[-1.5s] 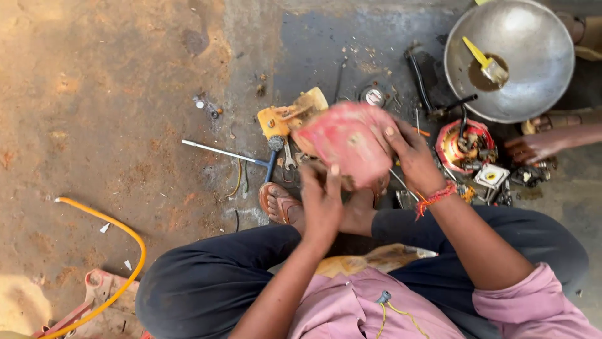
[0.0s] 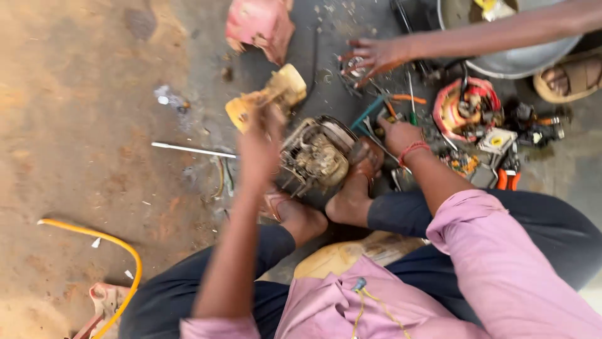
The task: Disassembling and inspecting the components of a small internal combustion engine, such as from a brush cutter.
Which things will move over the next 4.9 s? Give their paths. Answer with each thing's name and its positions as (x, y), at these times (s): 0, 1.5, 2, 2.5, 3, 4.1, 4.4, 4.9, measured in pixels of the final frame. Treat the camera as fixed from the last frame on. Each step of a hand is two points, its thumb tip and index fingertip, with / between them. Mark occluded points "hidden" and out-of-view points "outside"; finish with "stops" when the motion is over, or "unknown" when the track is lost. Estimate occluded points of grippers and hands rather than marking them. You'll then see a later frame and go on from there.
yellow-handled T-wrench: hidden (425, 123) (410, 149) (377, 196) (347, 238) (344, 116) (362, 153) (396, 195)
greasy small engine block: (316, 153) (314, 172) (314, 169) (317, 167) (322, 173) (322, 168) stops
left hand: (273, 119)/(266, 105) (323, 202)/(288, 175) (323, 201)/(290, 176) (323, 198)/(289, 174) (326, 200)/(292, 174) stops
right hand: (391, 136)/(382, 124) (411, 119)/(414, 121) (411, 134)/(411, 137) (375, 194)/(374, 188) (335, 243)/(332, 236) (327, 108)/(324, 102) (352, 142)/(350, 130) (388, 185)/(385, 167)

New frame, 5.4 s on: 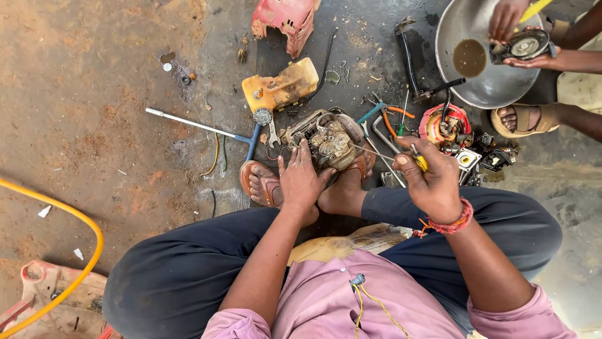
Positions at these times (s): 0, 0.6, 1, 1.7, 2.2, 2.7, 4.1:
yellow-handled T-wrench: (412, 162) (399, 123) (388, 128) (369, 138) hidden hidden (388, 171)
left hand: (334, 171)/(300, 138) (333, 168)/(300, 135) (358, 159)/(347, 129) (347, 147)/(331, 123) (342, 147)/(328, 128) (355, 158)/(330, 123) (340, 152)/(329, 130)
right hand: (400, 156)/(400, 139) (380, 123)/(378, 101) (369, 144)/(366, 119) (357, 135)/(383, 137) (379, 157)/(384, 148) (371, 122)/(370, 96) (392, 196)/(382, 193)

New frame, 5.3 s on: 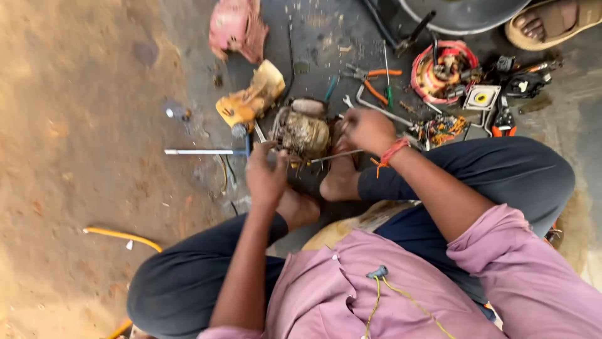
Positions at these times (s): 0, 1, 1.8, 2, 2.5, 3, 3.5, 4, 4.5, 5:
yellow-handled T-wrench: (331, 156) hidden (360, 130) (353, 130) (350, 137) (312, 162) (319, 122) (326, 124) (319, 139) (330, 136)
left hand: (282, 153)/(273, 144) (281, 151)/(276, 149) (317, 149)/(310, 133) (316, 148)/(314, 135) (315, 149)/(313, 135) (316, 149)/(313, 135) (316, 149)/(302, 126) (341, 145)/(302, 109) (340, 138)/(304, 111) (332, 146)/(308, 114)
right hand: (349, 124)/(348, 119) (310, 176)/(308, 170) (348, 136)/(364, 121) (342, 135)/(359, 122) (336, 141)/(354, 130) (306, 160)/(293, 132) (310, 130)/(305, 100) (327, 137)/(315, 115) (323, 162)/(311, 146) (326, 198)/(313, 191)

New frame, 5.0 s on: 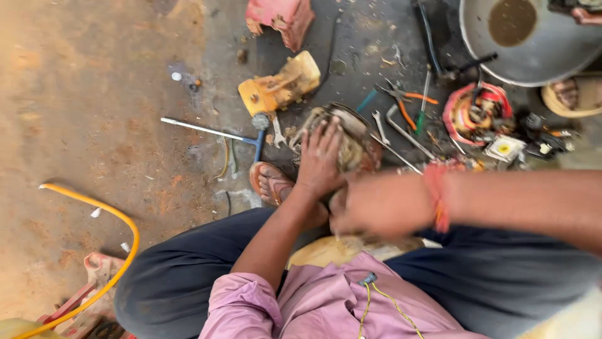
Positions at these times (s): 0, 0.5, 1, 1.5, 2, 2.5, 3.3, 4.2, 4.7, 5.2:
yellow-handled T-wrench: (376, 161) (390, 161) (387, 150) (384, 139) (375, 159) (370, 144) (384, 170) (377, 178) (376, 186) (368, 185)
greasy small engine block: (334, 137) (338, 126) (335, 135) (340, 134) (328, 132) (342, 137) (337, 134) (339, 127) (337, 140) (338, 138)
left hand: (353, 162)/(335, 125) (364, 154)/(341, 113) (365, 163)/(362, 150) (365, 163)/(371, 151) (362, 156)/(364, 147) (362, 154)/(358, 152) (324, 170)/(328, 160) (322, 170)/(328, 164) (313, 179)/(322, 170) (316, 187)/(329, 181)
right hand: (359, 221)/(347, 211) (367, 193)/(364, 174) (375, 175)/(368, 160) (382, 180)/(400, 130) (385, 183)/(389, 166) (411, 154)/(405, 130) (376, 174)/(373, 158) (375, 180)/(372, 158) (378, 186)/(366, 166) (386, 182)/(362, 167)

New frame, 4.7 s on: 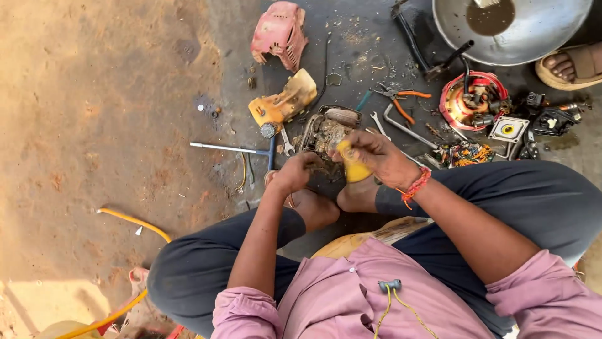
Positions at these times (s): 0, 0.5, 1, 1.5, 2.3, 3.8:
left hand: (311, 172)/(320, 163) (313, 177)/(325, 170) (319, 184)/(327, 172) (323, 185)/(325, 172) (317, 179)/(326, 160) (312, 184)/(314, 183)
right hand: (351, 158)/(343, 144) (356, 153)/(337, 145) (347, 159)/(333, 138) (345, 167)/(338, 144) (345, 167)/(339, 149) (340, 173)/(339, 148)

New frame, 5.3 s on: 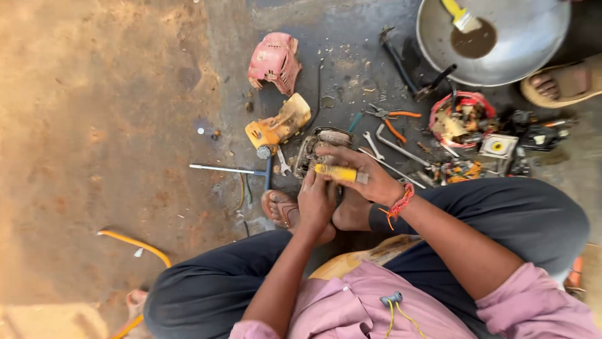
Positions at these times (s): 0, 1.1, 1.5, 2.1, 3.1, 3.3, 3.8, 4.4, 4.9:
yellow-handled T-wrench: (337, 173) (376, 150) (381, 148) (358, 132) (353, 124) (352, 128) (358, 131) (352, 129) (346, 128)
greasy small engine block: (321, 153) (324, 155) (315, 149) (306, 156) (309, 159) stops
left hand: (332, 180)/(328, 172) (329, 152)/(330, 140) (354, 156)/(356, 147) (357, 149)/(356, 138) (353, 142)/(349, 137) (355, 142)/(350, 136) (348, 148)/(346, 139) (350, 145)/(339, 140) (339, 146)/(343, 137)
right hand: (334, 173)/(319, 163) (357, 160)/(354, 155) (381, 132)/(370, 125) (350, 163)/(359, 147) (349, 159)/(355, 151) (336, 160)/(344, 148) unknown

